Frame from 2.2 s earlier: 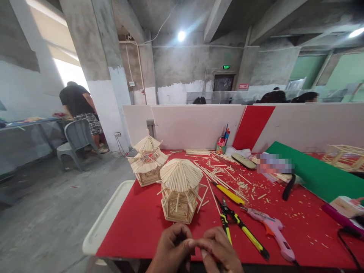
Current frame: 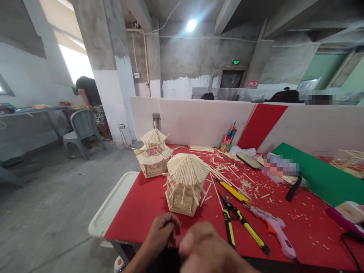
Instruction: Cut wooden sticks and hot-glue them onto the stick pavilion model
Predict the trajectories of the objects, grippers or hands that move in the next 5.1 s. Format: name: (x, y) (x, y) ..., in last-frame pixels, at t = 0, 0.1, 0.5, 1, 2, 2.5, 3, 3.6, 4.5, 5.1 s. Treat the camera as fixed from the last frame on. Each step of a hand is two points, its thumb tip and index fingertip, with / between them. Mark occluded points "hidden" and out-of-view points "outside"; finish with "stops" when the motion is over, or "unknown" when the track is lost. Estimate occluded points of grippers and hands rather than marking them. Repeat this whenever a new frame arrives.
yellow and black cutting pliers: (235, 218) (235, 218) (235, 218) (235, 218) (235, 218) (235, 218) (235, 218) (235, 218) (235, 218) (246, 231)
thin wooden stick: (206, 194) (206, 194) (206, 194) (206, 194) (206, 194) (209, 199) (207, 215) (195, 216) (188, 205) (186, 204)

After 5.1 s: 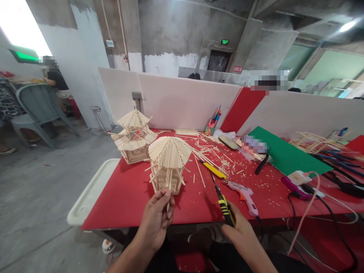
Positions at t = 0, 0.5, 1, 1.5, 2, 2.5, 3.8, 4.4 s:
yellow and black cutting pliers: (224, 205) (201, 215) (195, 215) (196, 215) (200, 219) (203, 222) (221, 220) (217, 200)
thin wooden stick: (169, 190) (168, 188) (167, 187) (167, 187) (172, 189) (186, 194) (194, 192) (199, 188)
left hand: (172, 192)/(170, 195) (172, 191)/(168, 194) (170, 188)/(168, 192) (170, 187)/(168, 193) (174, 193)/(171, 199) (186, 204)/(183, 211) (200, 192)/(197, 183) (199, 194)/(198, 195)
right hand: (225, 225)/(219, 201) (206, 242)/(195, 208) (206, 242)/(191, 211) (209, 241)/(191, 208) unknown

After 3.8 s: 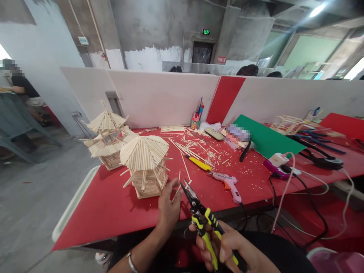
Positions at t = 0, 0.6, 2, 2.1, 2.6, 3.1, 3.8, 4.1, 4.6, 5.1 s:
yellow and black cutting pliers: (201, 218) (200, 197) (157, 180) stops
pink hot glue gun: (228, 182) (228, 182) (190, 183) (187, 183) (166, 184) (159, 190) (159, 192) (156, 194) (163, 193) (161, 188)
thin wooden stick: (176, 192) (179, 187) (146, 192) (145, 192) (136, 190) (141, 185) (140, 184) (140, 184) stops
left hand: (182, 191)/(179, 183) (180, 195)/(180, 195) (146, 199)/(148, 202) (145, 200)/(147, 204) (136, 195)/(140, 199) (136, 191)/(139, 196) (138, 188)/(141, 196) (137, 188)/(140, 198) (140, 187)/(141, 197) (141, 187)/(140, 198)
right hand: (226, 261)/(195, 228) (206, 215)/(204, 191) (181, 195)/(193, 189) (179, 188)/(191, 181) (171, 186)/(172, 175) (169, 188)/(166, 179) (170, 192)/(167, 182) (167, 194)/(165, 182) (171, 191)/(170, 183) (168, 189)/(168, 180)

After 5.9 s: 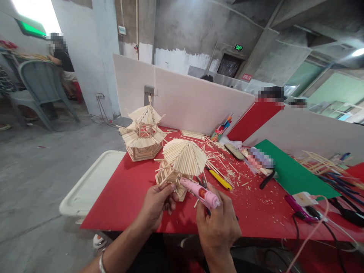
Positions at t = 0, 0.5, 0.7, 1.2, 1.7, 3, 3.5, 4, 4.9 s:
yellow and black cutting pliers: (204, 184) (204, 184) (204, 184) (204, 184) (204, 184) (204, 184) (204, 184) (204, 184) (222, 202)
pink hot glue gun: (202, 194) (204, 194) (204, 194) (211, 195) (206, 193) (204, 198) (246, 206) (247, 202) (248, 203)
cut wooden stick piece: (196, 203) (196, 203) (196, 203) (196, 203) (196, 203) (196, 203) (196, 203) (203, 193) (183, 199)
left hand: (178, 184)/(175, 192) (180, 186)/(177, 196) (181, 186)/(177, 197) (182, 188)/(179, 195) (182, 187)/(179, 196) (182, 187)/(179, 197) (178, 200)/(181, 204) (201, 201)/(200, 202) (188, 219)/(182, 215)
right hand: (206, 195)/(209, 185) (207, 197)/(210, 188) (207, 197)/(210, 188) (212, 198)/(218, 187) (210, 196)/(211, 186) (206, 199)/(210, 190) (233, 207)/(242, 218) (251, 211)/(249, 210) (213, 204)/(223, 193)

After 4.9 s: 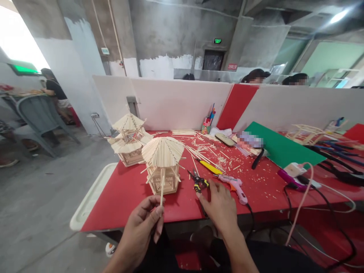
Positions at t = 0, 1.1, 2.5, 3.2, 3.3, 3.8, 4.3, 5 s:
yellow and black cutting pliers: (200, 186) (221, 207) (197, 219) (198, 221) (199, 220) (202, 223) (208, 226) (216, 224)
cut wooden stick piece: (162, 190) (165, 184) (165, 184) (176, 191) (180, 190) (190, 194) (200, 201) (201, 191)
left hand: (165, 204)/(163, 203) (169, 190)/(168, 194) (167, 190)/(164, 189) (176, 201)/(174, 202) (178, 202)/(177, 204) (187, 206)/(185, 213) (195, 210)/(193, 223) (201, 196)/(200, 203)
right hand: (201, 192)/(210, 180) (240, 214)/(214, 223) (211, 251)/(190, 220) (213, 250)/(194, 209) (216, 250)/(198, 208) (213, 249)/(202, 209) (224, 252)/(206, 211) (227, 257)/(202, 228)

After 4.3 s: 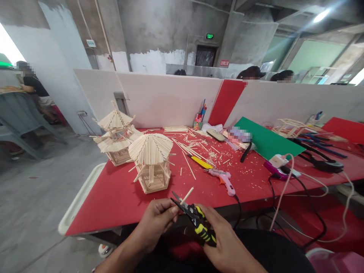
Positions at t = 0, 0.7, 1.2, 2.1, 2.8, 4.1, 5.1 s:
yellow and black cutting pliers: (197, 220) (204, 218) (199, 194) (190, 185) stops
pink hot glue gun: (224, 178) (224, 178) (224, 178) (220, 175) hidden (186, 174) (187, 173)
cut wooden stick piece: (186, 197) (188, 188) (181, 187) (167, 185) (157, 180) (152, 180) (153, 177)
left hand: (182, 206)/(180, 219) (188, 192)/(188, 199) unknown
right hand: (210, 244)/(194, 207) (213, 248)/(191, 223) (213, 212)/(194, 200) (207, 180)/(210, 174) unknown

